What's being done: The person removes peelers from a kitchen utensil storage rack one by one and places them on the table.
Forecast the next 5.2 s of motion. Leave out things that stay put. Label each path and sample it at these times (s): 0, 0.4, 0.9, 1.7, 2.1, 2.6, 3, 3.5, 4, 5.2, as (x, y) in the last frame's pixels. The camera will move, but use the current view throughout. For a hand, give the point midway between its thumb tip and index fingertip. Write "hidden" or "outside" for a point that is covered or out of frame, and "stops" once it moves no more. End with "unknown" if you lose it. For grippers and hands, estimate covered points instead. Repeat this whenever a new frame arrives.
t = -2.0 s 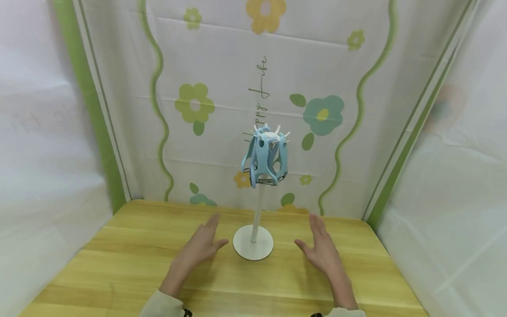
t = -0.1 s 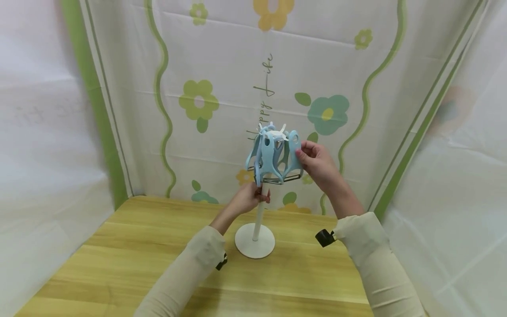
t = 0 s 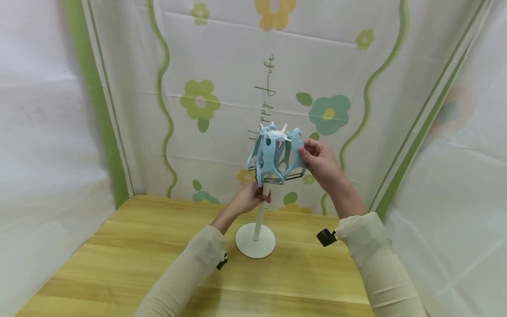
light blue peeler: (296, 155) (304, 154) (297, 175) (261, 231) (247, 251) (232, 275) (225, 293) (218, 297) stops
right hand: (298, 148) (306, 146) (298, 168) (260, 222) (245, 242) (232, 267) (225, 282) (218, 287) (217, 288) (226, 271)

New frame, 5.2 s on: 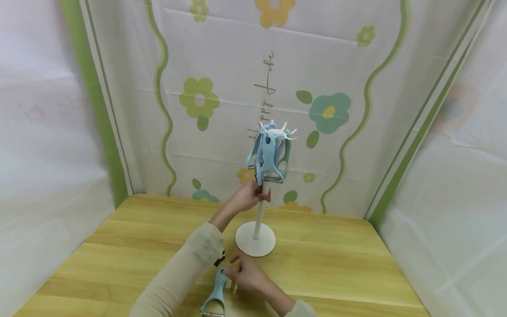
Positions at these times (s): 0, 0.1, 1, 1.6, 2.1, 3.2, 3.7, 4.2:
light blue peeler: (269, 159) (269, 159) (269, 159) (268, 159) (266, 159) (263, 163) (262, 177) (255, 203)
right hand: (225, 270) (229, 266) (271, 182) (269, 158) (268, 156) (265, 161) (262, 178) (256, 205)

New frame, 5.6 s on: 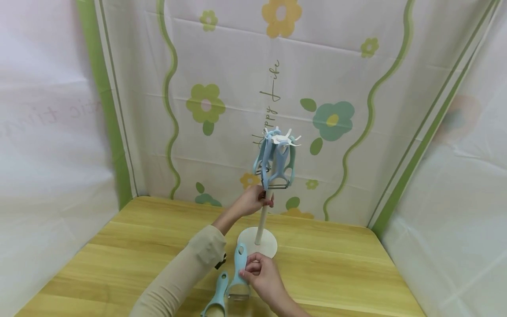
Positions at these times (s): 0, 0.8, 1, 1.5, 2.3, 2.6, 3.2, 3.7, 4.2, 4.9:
light blue peeler: (239, 273) (239, 289) (240, 292) (241, 295) (242, 296) (242, 297) (241, 299) stops
right hand: (240, 273) (240, 289) (241, 292) (242, 296) (244, 297) (244, 296) (244, 296) (246, 292) (245, 295) (268, 243)

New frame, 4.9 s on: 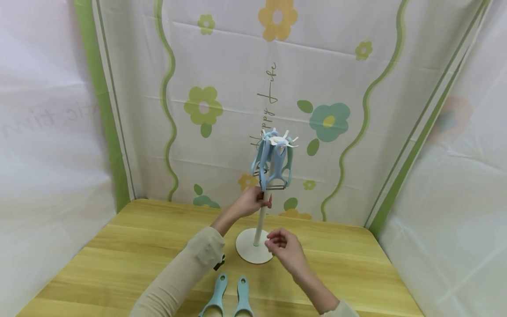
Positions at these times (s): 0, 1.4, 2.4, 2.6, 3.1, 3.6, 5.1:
periwinkle blue peeler: (277, 166) (277, 165) (278, 166) (279, 165) (281, 164) (282, 167) (281, 202)
right hand: (266, 243) (280, 164) (278, 163) (279, 161) (281, 161) (281, 165) (280, 202)

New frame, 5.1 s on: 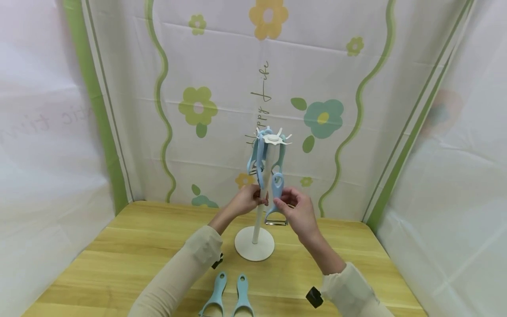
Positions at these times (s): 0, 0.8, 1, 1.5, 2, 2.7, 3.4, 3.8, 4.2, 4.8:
periwinkle blue peeler: (277, 199) (273, 222) (273, 228) (271, 245) (269, 262) (267, 284) (268, 292) (268, 294) (268, 299) (266, 299)
left hand: (267, 202) (266, 201) (266, 202) (266, 202) (266, 202) (267, 203) (267, 202) (267, 202) (267, 202) (269, 189)
right hand: (275, 199) (271, 222) (271, 227) (269, 243) (267, 260) (265, 283) (266, 292) (266, 293) (265, 298) (266, 298)

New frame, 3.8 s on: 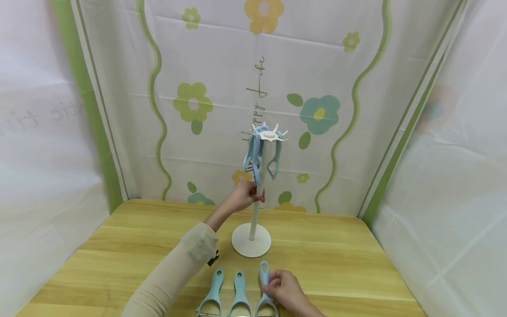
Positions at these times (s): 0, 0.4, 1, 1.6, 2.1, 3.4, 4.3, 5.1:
left hand: (263, 199) (263, 199) (265, 186) (264, 184) (260, 181) stops
right hand: (263, 290) (262, 294) (263, 294) (265, 291) (267, 281) (272, 241) (262, 155) (260, 154)

